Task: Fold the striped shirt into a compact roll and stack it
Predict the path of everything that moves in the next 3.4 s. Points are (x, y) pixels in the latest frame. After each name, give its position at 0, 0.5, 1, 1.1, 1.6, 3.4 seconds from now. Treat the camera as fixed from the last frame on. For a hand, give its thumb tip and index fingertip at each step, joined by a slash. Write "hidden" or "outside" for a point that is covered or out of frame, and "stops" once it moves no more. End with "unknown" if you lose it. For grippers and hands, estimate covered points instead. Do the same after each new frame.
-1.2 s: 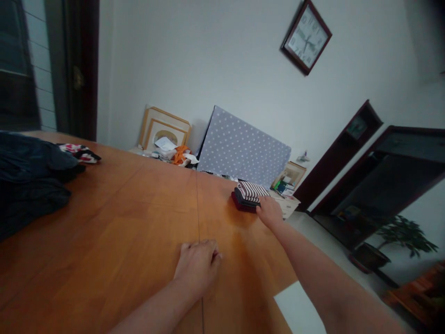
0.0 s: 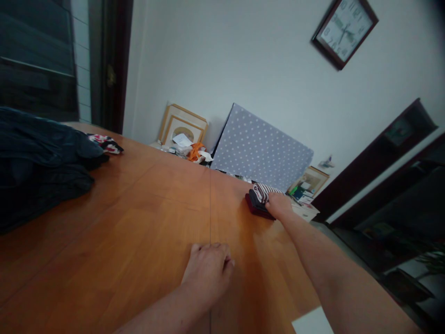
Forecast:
brown and white striped shirt: (264, 193) (278, 192) (260, 258) (262, 269) (246, 305) (189, 330)
left hand: (230, 262)/(228, 267) (229, 261)/(228, 267) (268, 279)/(253, 260) (281, 293)/(260, 265) (237, 315)/(234, 284) (1, 260)/(12, 262)
right hand: (269, 202)/(270, 199) (285, 192)/(291, 196) (269, 247)/(266, 247) (267, 251)/(268, 254) (274, 274)/(257, 261) (293, 310)/(289, 314)

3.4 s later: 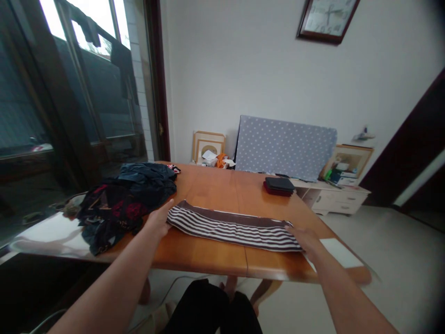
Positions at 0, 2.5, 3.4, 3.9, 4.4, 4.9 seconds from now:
left hand: (175, 202)/(174, 205) (181, 207)/(178, 208) (186, 204)/(183, 202) (186, 207)/(185, 204) (179, 221)/(177, 211) (175, 231)/(176, 226)
right hand: (288, 227)/(289, 232) (294, 226)/(294, 230) (294, 226)/(293, 227) (292, 226)/(291, 225) (299, 249)/(298, 237) (310, 272)/(299, 261)

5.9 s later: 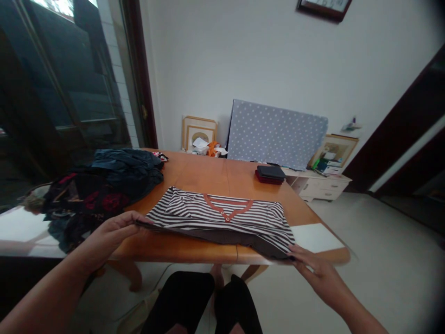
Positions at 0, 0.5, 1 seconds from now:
left hand: (144, 225)/(149, 223) (132, 234)/(140, 233) (145, 216)/(147, 217)
right hand: (297, 264)/(289, 253) (306, 262)/(298, 252) (295, 235)/(293, 237)

